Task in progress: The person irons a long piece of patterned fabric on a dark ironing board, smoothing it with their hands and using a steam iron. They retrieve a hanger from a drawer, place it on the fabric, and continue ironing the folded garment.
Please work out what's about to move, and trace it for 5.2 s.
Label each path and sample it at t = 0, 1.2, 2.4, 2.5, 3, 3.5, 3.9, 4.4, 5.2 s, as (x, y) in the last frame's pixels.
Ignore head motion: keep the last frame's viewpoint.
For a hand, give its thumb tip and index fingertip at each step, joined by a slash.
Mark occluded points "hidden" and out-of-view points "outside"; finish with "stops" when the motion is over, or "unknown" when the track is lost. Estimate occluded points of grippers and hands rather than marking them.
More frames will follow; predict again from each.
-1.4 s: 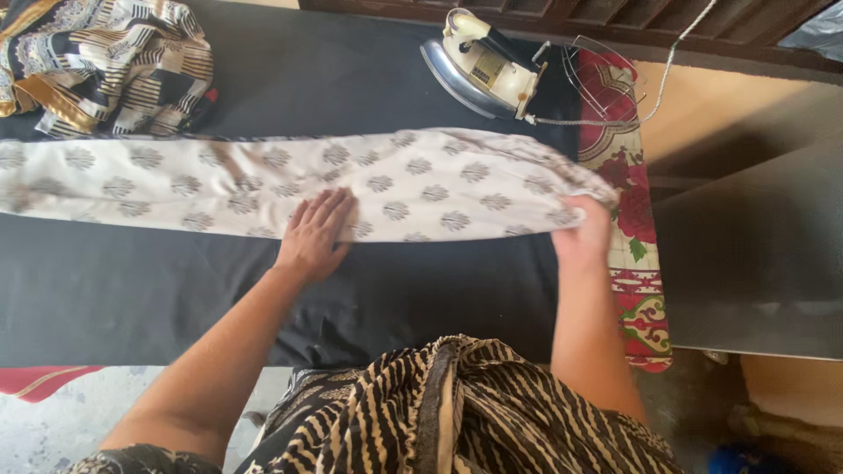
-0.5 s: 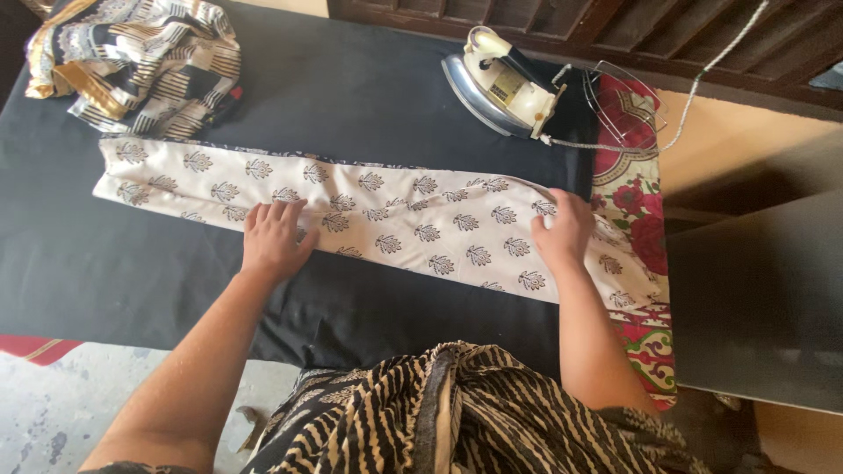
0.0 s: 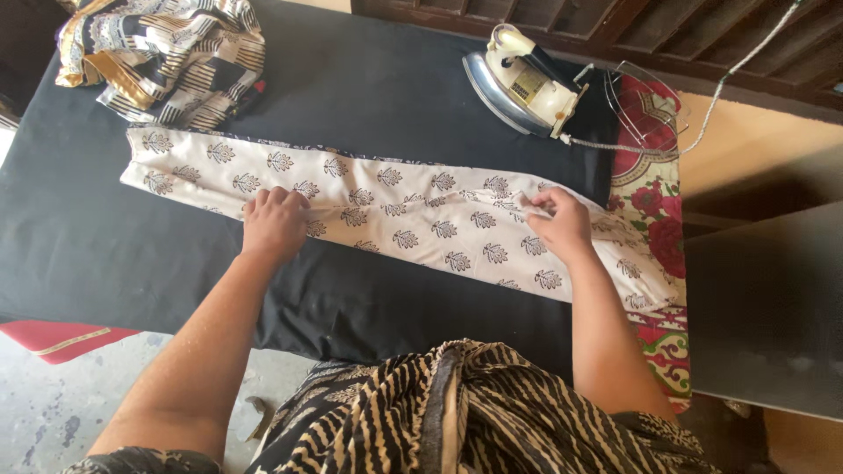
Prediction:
white floral-print trousers: (402, 215) (405, 240) (422, 242) (424, 242) (415, 243) (415, 235) (416, 227) (417, 227) (422, 243)
left hand: (300, 219)/(305, 205) (178, 227)/(188, 212) (348, 259)/(352, 235) (406, 277)/(408, 257) (491, 286)/(475, 262) (499, 257)/(489, 245) (484, 245)/(475, 239) (494, 233)/(486, 229) (510, 311)/(516, 258)
right hand: (528, 216)/(534, 202) (531, 384)/(526, 370) (538, 296)/(532, 285) (531, 281)/(525, 270) (613, 289)/(616, 272) (675, 295)/(670, 292) (655, 277)/(658, 268) (650, 280)/(666, 271) (506, 303)/(527, 263)

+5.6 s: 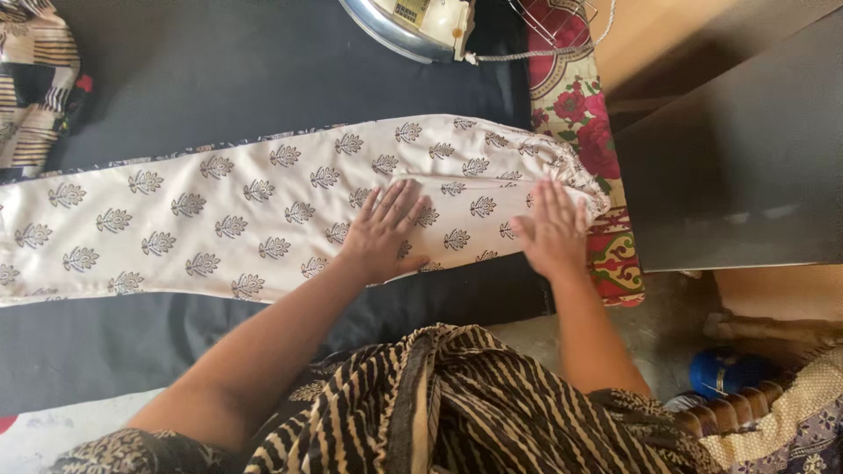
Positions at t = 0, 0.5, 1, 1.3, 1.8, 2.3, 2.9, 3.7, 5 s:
white floral-print trousers: (314, 211) (325, 207) (309, 193) (306, 194) (313, 199) (306, 198) (299, 200) (287, 210) (295, 216)
left hand: (427, 261)/(420, 197) (444, 235)/(440, 185) (463, 240)/(471, 194) (454, 245)/(461, 201) (501, 180)/(497, 175) (539, 181)/(530, 174) (508, 209)/(514, 190) (336, 147)/(300, 106) (343, 202)/(328, 159)
right hand: (514, 216)/(541, 181) (555, 193)/(560, 187) (527, 171)/(527, 168) (522, 157)/(518, 156) (546, 209)/(555, 209) (544, 215)/(544, 195) (517, 215)/(538, 176) (494, 181)/(517, 152) (398, 189)/(388, 169)

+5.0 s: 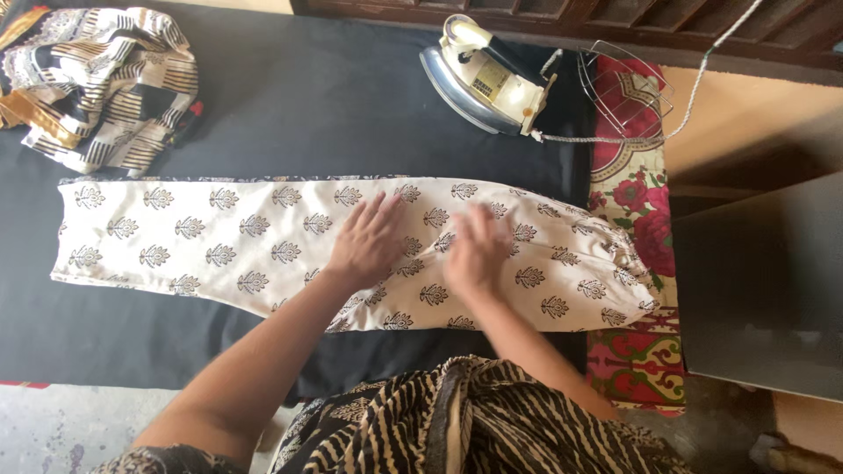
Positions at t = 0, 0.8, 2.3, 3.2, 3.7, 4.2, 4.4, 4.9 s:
white floral-print trousers: (362, 250) (369, 248) (410, 236) (389, 242) (378, 251) (376, 253) (364, 248) (366, 245)
left hand: (408, 243)/(400, 201) (250, 251)/(218, 212) (170, 219)/(146, 176) (355, 258)/(348, 206) (392, 290)/(384, 242) (485, 314)/(488, 259) (473, 307)/(471, 252) (425, 193)/(407, 137)
right hand: (462, 238)/(456, 218) (400, 253)/(410, 221) (300, 250)/(304, 212) (381, 252)/(397, 214) (471, 286)/(498, 246) (475, 302)/(501, 255) (532, 293)/(561, 259) (571, 179)/(622, 153)

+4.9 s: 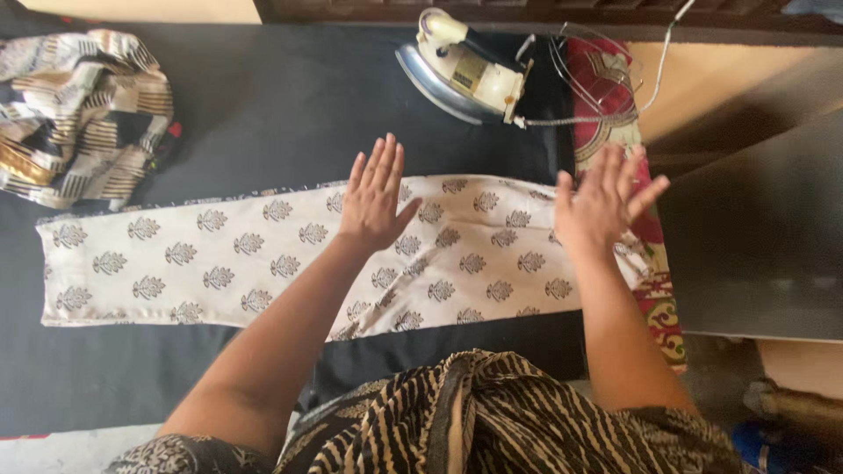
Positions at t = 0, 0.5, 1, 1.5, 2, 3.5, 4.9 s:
white floral-print trousers: (369, 261) (369, 261) (369, 261) (369, 261) (369, 261) (357, 285) (356, 295)
cream and steel electric iron: (464, 71) (464, 71) (461, 67) (471, 77) (475, 81) (480, 284) (511, 270)
left hand: (419, 198)/(396, 144) (398, 118)/(379, 61) (406, 142)/(390, 90) (410, 136)/(388, 89) (412, 131)/(390, 90) (386, 346)/(372, 343) (384, 368)/(366, 366)
right hand: (564, 172)/(611, 142) (437, 64)/(456, 7) (413, 37)/(441, 7) (460, 7)/(470, 13) (467, 5)/(481, 51) (463, 267)/(478, 283) (506, 237)/(511, 246)

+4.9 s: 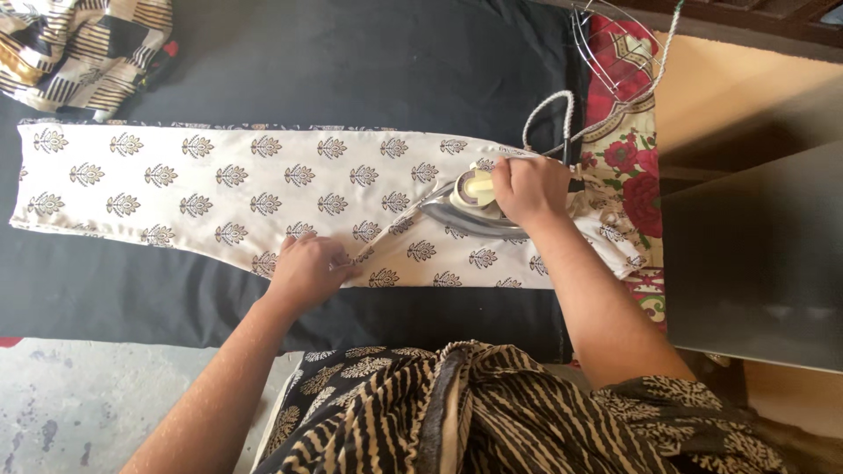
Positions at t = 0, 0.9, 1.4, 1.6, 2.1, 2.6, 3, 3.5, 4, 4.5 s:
cream and steel electric iron: (498, 203) (447, 226) (394, 253) (368, 270) (476, 214) (415, 272) (460, 248) (512, 220) (514, 288) (589, 246)
left hand: (357, 273)/(340, 270) (342, 277)/(330, 276) (285, 263)/(284, 259) (261, 240)/(259, 237) (264, 259)/(262, 256) (295, 249)/(293, 247) (315, 238)/(312, 237) (327, 249)/(324, 247) (369, 249)/(369, 244) (386, 255)/(385, 252)
right hand: (499, 160)/(502, 173) (437, 189)/(444, 209) (368, 232)/(387, 251) (344, 251)/(361, 267) (474, 177)/(482, 195) (399, 257)/(417, 273) (452, 219)/(458, 231) (515, 182)/(518, 196) (519, 260)/(520, 277) (617, 198)/(615, 229)

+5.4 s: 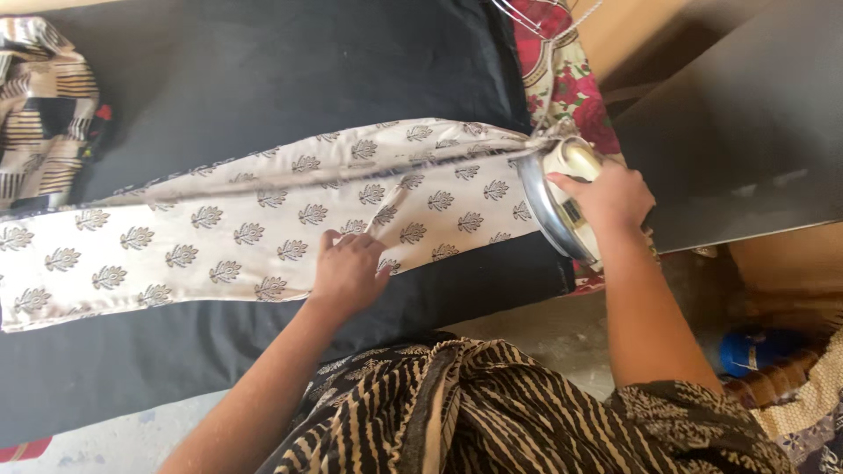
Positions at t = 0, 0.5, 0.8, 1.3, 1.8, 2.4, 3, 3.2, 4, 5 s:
white floral-print trousers: (314, 221) (314, 221) (290, 217) (283, 208) (263, 201) (263, 201) (286, 217) (282, 214) (273, 229) (294, 246)
cream and steel electric iron: (577, 204) (580, 216) (544, 188) (505, 178) (514, 183) (498, 144) (442, 136) (438, 129) (348, 131) (154, 194)
left hand: (385, 268)/(377, 254) (382, 250)/(376, 235) (371, 202)/(361, 170) (400, 141)/(385, 100) (469, 121)/(453, 108) (445, 84)/(440, 83) (334, 122)/(321, 115) (331, 116)/(316, 117) (222, 131)/(207, 152) (58, 198)/(55, 222)
right hand: (548, 177)/(598, 173) (550, 183)/(593, 204) (510, 173)/(542, 160) (472, 175)/(511, 161) (484, 168)/(529, 183) (469, 119)/(506, 116) (410, 143)/(438, 113) (402, 120)/(440, 107) (320, 147)/(345, 108) (123, 225)/(140, 179)

